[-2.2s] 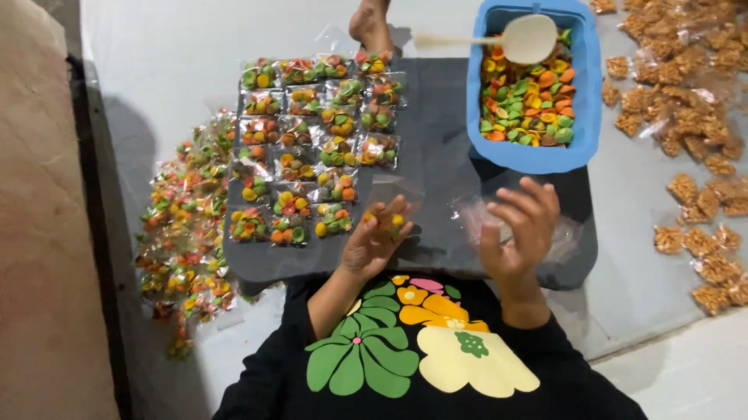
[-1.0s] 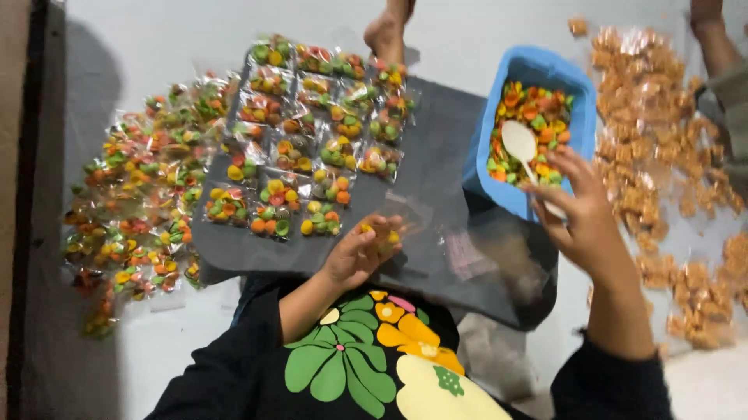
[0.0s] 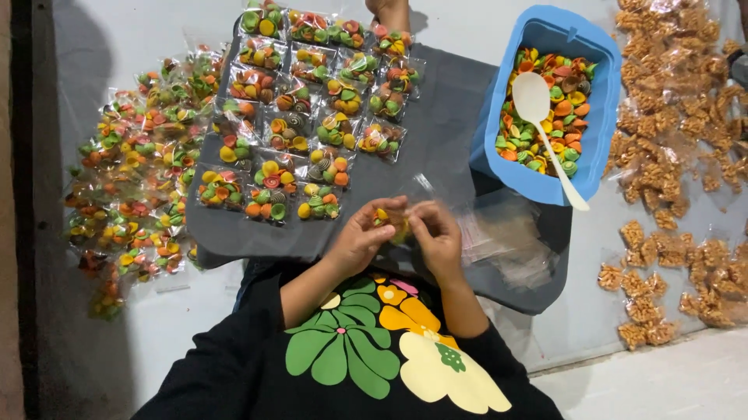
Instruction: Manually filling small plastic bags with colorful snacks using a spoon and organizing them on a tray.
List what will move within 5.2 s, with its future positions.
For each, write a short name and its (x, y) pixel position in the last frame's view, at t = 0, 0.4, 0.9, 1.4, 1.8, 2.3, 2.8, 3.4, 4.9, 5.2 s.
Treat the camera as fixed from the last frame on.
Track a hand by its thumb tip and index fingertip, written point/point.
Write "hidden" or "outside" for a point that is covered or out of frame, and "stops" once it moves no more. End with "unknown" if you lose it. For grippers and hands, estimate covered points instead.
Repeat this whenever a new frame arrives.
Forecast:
small clear plastic snack bag: (397, 219) (402, 241) (406, 238) (403, 235) (402, 242) (404, 247) (407, 239) (397, 215) (388, 174) (387, 177)
left hand: (397, 228)/(398, 201) (413, 253)/(411, 241) (410, 242)/(411, 228) (399, 231)/(406, 224) (399, 234)/(404, 221) (395, 238)/(400, 230) (396, 242)/(405, 208) (388, 248)/(394, 203) (385, 245)/(404, 229) (386, 251)/(405, 235)
right hand: (410, 217)/(411, 220) (411, 244)/(413, 243) (421, 238)/(420, 235) (416, 235)/(414, 230) (412, 239)/(410, 229) (416, 240)/(416, 237) (432, 232)/(420, 243) (394, 243)/(406, 211) (398, 172)/(400, 163) (389, 183)/(399, 167)

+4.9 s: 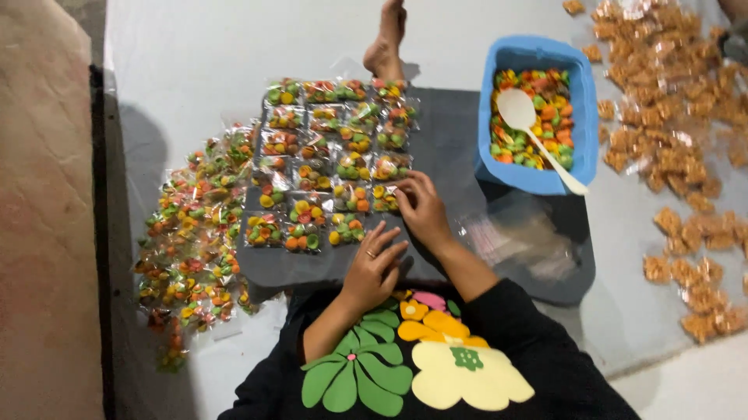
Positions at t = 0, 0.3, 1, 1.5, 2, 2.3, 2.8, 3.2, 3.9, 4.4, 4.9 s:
left hand: (395, 261)/(408, 242) (398, 266)/(411, 247) (401, 264)/(413, 250) (402, 263)/(412, 251) (383, 281)/(397, 268) (378, 286)/(390, 274) (378, 286)/(389, 276) (379, 286)/(389, 273) (390, 297)/(402, 283) (400, 276)/(414, 262) (404, 272)/(417, 255)
right hand: (396, 194)/(397, 187) (390, 205)/(396, 189) (388, 206)/(395, 195) (392, 202)/(397, 192) (390, 201)/(393, 189) (389, 200)/(391, 188) (390, 199)/(392, 188) (432, 220)/(437, 206) (476, 236)/(481, 225) (479, 233)/(482, 225) (483, 230)/(489, 228)

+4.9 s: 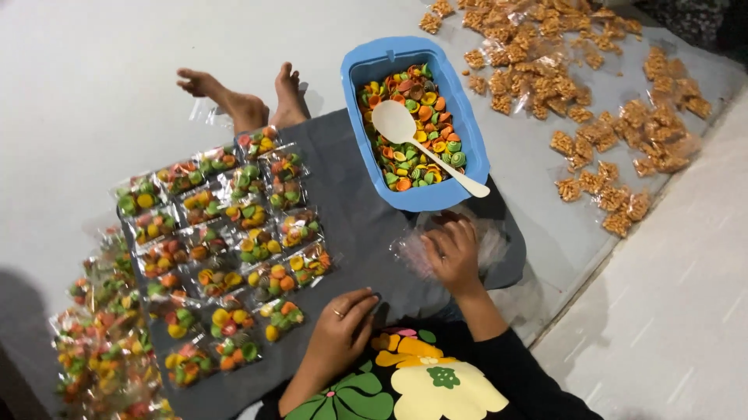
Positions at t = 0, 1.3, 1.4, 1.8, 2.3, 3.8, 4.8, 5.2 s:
small clear plastic snack bag: (423, 250) (384, 291) (380, 285) (380, 276) (391, 292) (369, 296) (386, 266) (381, 257)
left hand: (369, 317)/(373, 296) (374, 287)/(369, 282) (369, 280)/(364, 271) (369, 283)/(367, 268) (383, 302)/(385, 285) (356, 301)/(356, 306) (390, 291)/(378, 235) (376, 271)/(377, 231)
right hand: (425, 234)/(429, 232) (420, 288)/(376, 265) (410, 295)/(378, 253) (395, 283)/(398, 248) (397, 292)/(391, 281) (392, 313)/(383, 287) (385, 290)/(373, 280) (387, 275)/(378, 253)

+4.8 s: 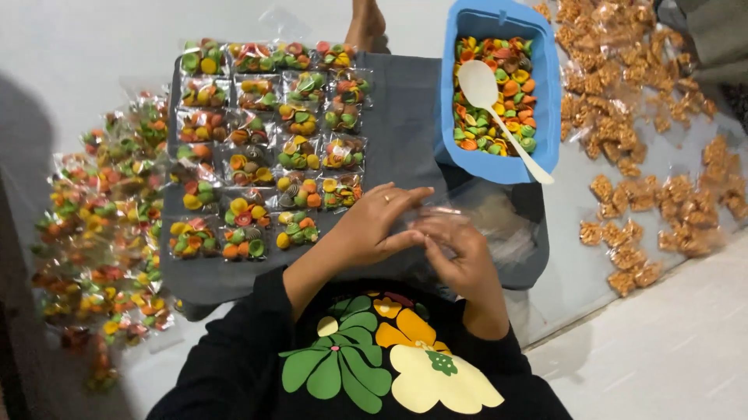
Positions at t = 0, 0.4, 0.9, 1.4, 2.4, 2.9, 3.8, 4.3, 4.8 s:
white plastic spoon: (498, 119) (498, 119) (498, 119) (533, 109) (588, 44) (590, 33) (555, 26) (555, 87) (546, 69)
small clear plastic snack bag: (428, 219) (425, 210) (398, 176) (400, 170) stops
left hand: (423, 244)/(430, 188) (413, 221)/(426, 186) (363, 168)/(416, 182) (360, 165)/(414, 180) (368, 165)/(415, 180) stops
right hand: (418, 241)/(409, 226) (426, 227)/(427, 202) (521, 200)/(588, 180) (573, 153)/(606, 124) (640, 6)/(598, 48) (641, 12)/(591, 42) (581, 7)/(547, 34) (582, 73)/(550, 99) (580, 51)/(543, 78)

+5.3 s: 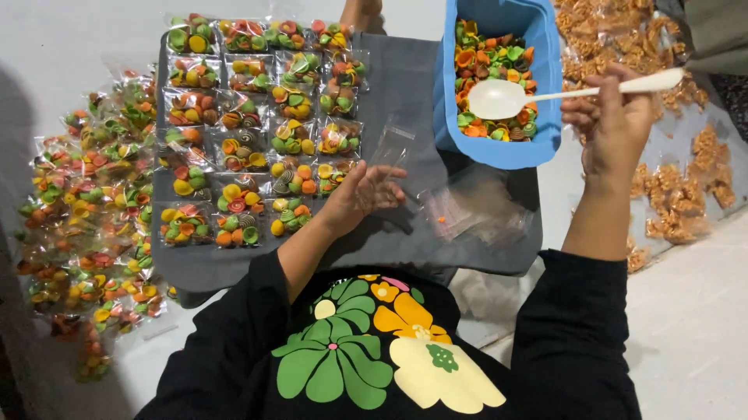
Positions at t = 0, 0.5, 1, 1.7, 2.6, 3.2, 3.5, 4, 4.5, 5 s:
white plastic spoon: (556, 96) (518, 116) (518, 116) (515, 135) (527, 100) (554, 92) (537, 89) (528, 101) (548, 84) (533, 87)
right hand: (617, 81)/(618, 73) (521, 210)/(531, 201) (435, 228)/(438, 222) (530, 131)/(535, 119) (590, 113)/(608, 97) (611, 95)/(586, 100) (600, 94)/(573, 101) (612, 86)/(570, 104) (617, 73)/(586, 85) (614, 69)/(582, 82)

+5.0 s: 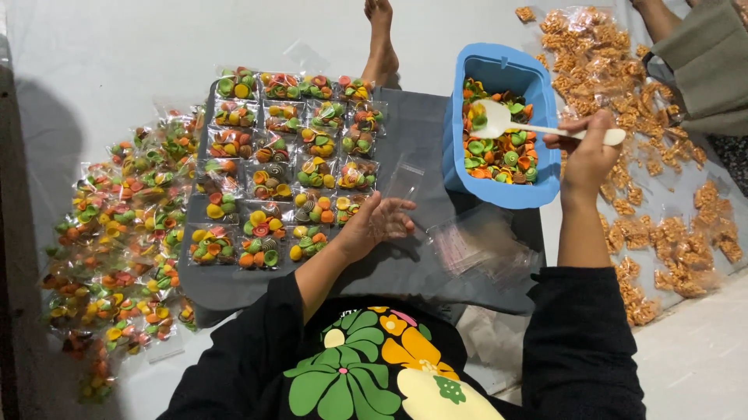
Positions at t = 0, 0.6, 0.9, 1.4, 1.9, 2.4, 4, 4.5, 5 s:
white plastic spoon: (532, 128) (551, 139) (551, 151) (502, 166) (566, 192) (466, 188) (628, 142) (530, 125) (546, 137)
small clear plastic snack bag: (401, 192) (402, 194) (405, 196) (408, 209) (400, 207) (416, 200) (393, 201) stops
left hand: (376, 192)/(413, 207) (376, 192)/(414, 207) (379, 193)/(417, 208) (384, 197)/(424, 214) (380, 192)/(422, 206) (367, 193)/(413, 194) (384, 203)/(393, 197) (388, 210)/(397, 187) (391, 213)/(398, 188)
right hand: (603, 115)/(575, 126) (638, 139)/(611, 149) (650, 149)/(616, 159) (594, 133)/(563, 152) (661, 217)/(638, 231) (441, 195)/(441, 185) (716, 148)/(684, 124) (600, 117)/(574, 124) (629, 131)/(605, 141)

